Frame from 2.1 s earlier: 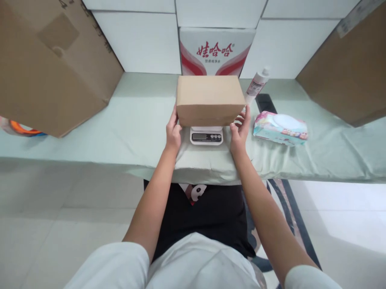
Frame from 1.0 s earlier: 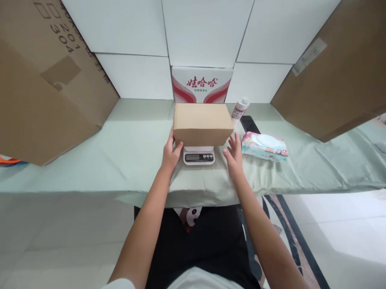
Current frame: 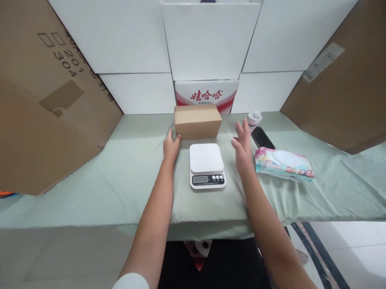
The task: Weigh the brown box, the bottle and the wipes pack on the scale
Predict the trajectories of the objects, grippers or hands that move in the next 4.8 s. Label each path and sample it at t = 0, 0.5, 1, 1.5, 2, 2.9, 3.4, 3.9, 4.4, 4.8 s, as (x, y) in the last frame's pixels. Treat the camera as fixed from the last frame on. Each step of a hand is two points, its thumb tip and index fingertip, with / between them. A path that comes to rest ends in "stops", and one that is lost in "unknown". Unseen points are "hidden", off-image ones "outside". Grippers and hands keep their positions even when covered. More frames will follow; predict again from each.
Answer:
colorful wet wipes pack: (284, 165) (284, 165) (287, 165) (223, 146) (209, 150) (207, 150) (206, 150) (268, 164) (292, 167) (292, 167)
left hand: (181, 135)/(173, 127) (202, 135)/(195, 121) (285, 179)/(264, 144) (221, 163)/(205, 129) (206, 160)/(189, 137) (201, 161)/(188, 136) (203, 163)/(188, 137) (266, 177)/(245, 143) (265, 156)/(249, 130) (160, 133)/(160, 134)
right hand: (230, 140)/(241, 120) (326, 220)/(343, 205) (307, 170)/(300, 165) (236, 154)/(242, 136) (220, 156)/(229, 139) (227, 150)/(227, 137) (225, 150)/(225, 137) (299, 162)/(289, 150) (310, 158)/(313, 149) (237, 135)/(245, 129)

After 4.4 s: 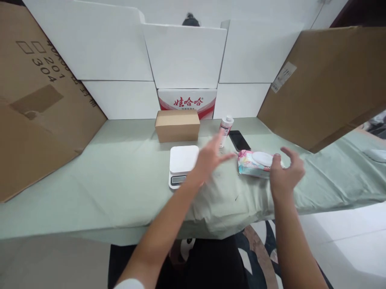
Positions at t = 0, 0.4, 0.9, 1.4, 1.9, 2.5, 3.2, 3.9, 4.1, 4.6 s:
small brown cardboard box: (177, 126) (177, 126) (177, 126) (177, 126) (177, 126) (177, 126) (187, 137) (187, 143) (187, 144) (184, 120)
white bottle with red label: (225, 130) (224, 128) (186, 141) (187, 140) (207, 131) (224, 129) stops
left hand: (233, 153)/(221, 132) (140, 135)/(141, 137) (150, 139)/(148, 139) (159, 141)/(153, 134) (161, 142)/(155, 132) (166, 141)/(157, 129) (160, 160)/(158, 147) (159, 167)/(156, 155) (161, 167)/(157, 154) (161, 137)/(161, 127)
right hand: (272, 154)/(276, 147) (215, 137)/(223, 132) (181, 156)/(185, 145) (181, 157)/(185, 142) (201, 144)/(207, 135) (208, 135)/(218, 121) (210, 155)/(220, 136) (211, 160)/(220, 144) (210, 160)/(218, 144) (208, 128)/(212, 118)

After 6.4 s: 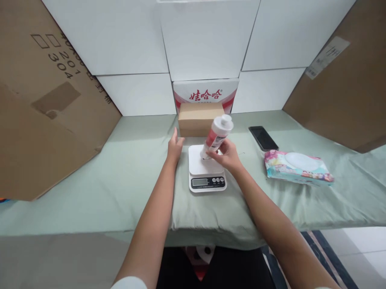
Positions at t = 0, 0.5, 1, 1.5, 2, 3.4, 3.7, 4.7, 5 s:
white bottle with red label: (217, 136) (207, 141) (246, 122) (252, 125) stops
colorful wet wipes pack: (298, 167) (298, 167) (298, 167) (298, 167) (298, 167) (212, 144) (205, 150) stops
left hand: (183, 138)/(175, 126) (183, 137)/(174, 126) (182, 137)/(174, 127) (182, 137)/(174, 127) (181, 136)/(172, 125) (206, 164)/(187, 129) (198, 166)/(183, 135) (194, 167)/(182, 135) (195, 167)/(183, 136)
right hand: (205, 151)/(210, 143) (204, 153)/(206, 139) (231, 133)/(238, 131) (240, 132)/(249, 127) (251, 139)/(250, 133) (232, 141)/(233, 128) (220, 147)/(221, 134) (218, 160)/(220, 135) (218, 162)/(220, 134)

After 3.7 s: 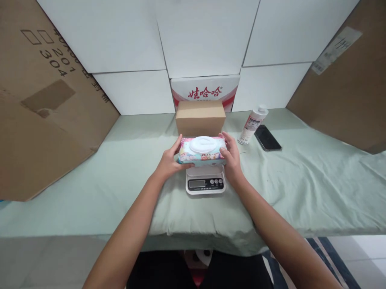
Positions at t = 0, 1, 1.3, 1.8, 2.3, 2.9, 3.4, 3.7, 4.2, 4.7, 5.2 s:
small brown cardboard box: (200, 117) (200, 117) (200, 117) (200, 117) (200, 117) (200, 117) (200, 117) (200, 117) (199, 118) (205, 134) (205, 146)
colorful wet wipes pack: (203, 150) (203, 150) (203, 150) (203, 150) (203, 150) (277, 169) (311, 170) stops
left hand: (195, 166)/(181, 134) (191, 168)/(179, 134) (192, 167)/(180, 135) (192, 168)/(182, 135) (193, 167)/(182, 135) (267, 183)/(251, 144) (302, 179)/(284, 144) (194, 132)/(183, 120) (174, 129)/(177, 124) (160, 168)/(168, 153) (163, 178)/(172, 163)
right hand: (218, 147)/(220, 133) (216, 160)/(219, 134) (216, 163)/(219, 133) (214, 164)/(218, 133) (215, 164)/(218, 135) (302, 170)/(290, 153) (332, 162)/(343, 156) (250, 141)/(251, 131) (214, 130)/(224, 115) (230, 161)/(247, 135) (230, 171)/(244, 148)

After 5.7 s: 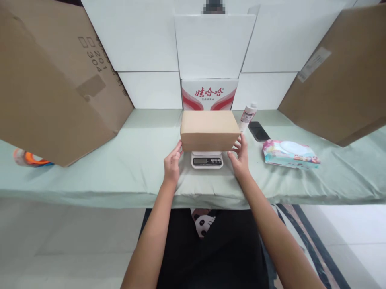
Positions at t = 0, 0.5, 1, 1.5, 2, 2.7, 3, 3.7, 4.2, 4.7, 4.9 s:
small brown cardboard box: (209, 131) (209, 132) (210, 131) (210, 129) (210, 129) (209, 129) (210, 129) (204, 112) stops
right hand: (227, 151)/(240, 133) (228, 151)/(239, 132) (227, 150)/(235, 133) (226, 151)/(235, 134) (226, 151)/(236, 133) (227, 151)/(237, 133) (227, 150)/(241, 131) (219, 120)/(224, 109) (216, 122)/(224, 110) (238, 123)/(253, 114) (236, 127)/(244, 125)

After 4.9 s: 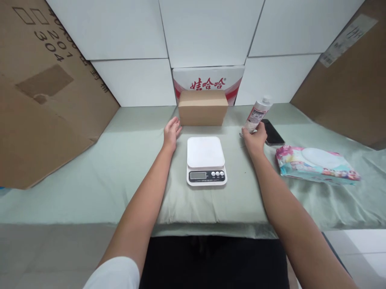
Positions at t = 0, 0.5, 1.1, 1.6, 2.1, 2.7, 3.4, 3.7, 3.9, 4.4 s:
white bottle with red label: (257, 115) (217, 126) (209, 130) (210, 129) (255, 115) (256, 115) (256, 117) (254, 114) stops
left hand: (178, 121)/(177, 116) (178, 121)/(177, 116) (178, 123)/(177, 116) (178, 122)/(177, 116) (177, 122)/(177, 116) (176, 123)/(176, 116) (177, 123)/(176, 116) (178, 121)/(177, 116) (177, 120)/(176, 115) (307, 180)/(293, 141)
right hand: (242, 127)/(251, 124) (204, 148)/(211, 140) (227, 133)/(224, 117) (204, 150)/(206, 139) (243, 130)/(252, 121) (242, 130)/(252, 122) (244, 127)/(258, 119) (243, 129)/(252, 121) (246, 127)/(260, 116) (360, 169)/(370, 162)

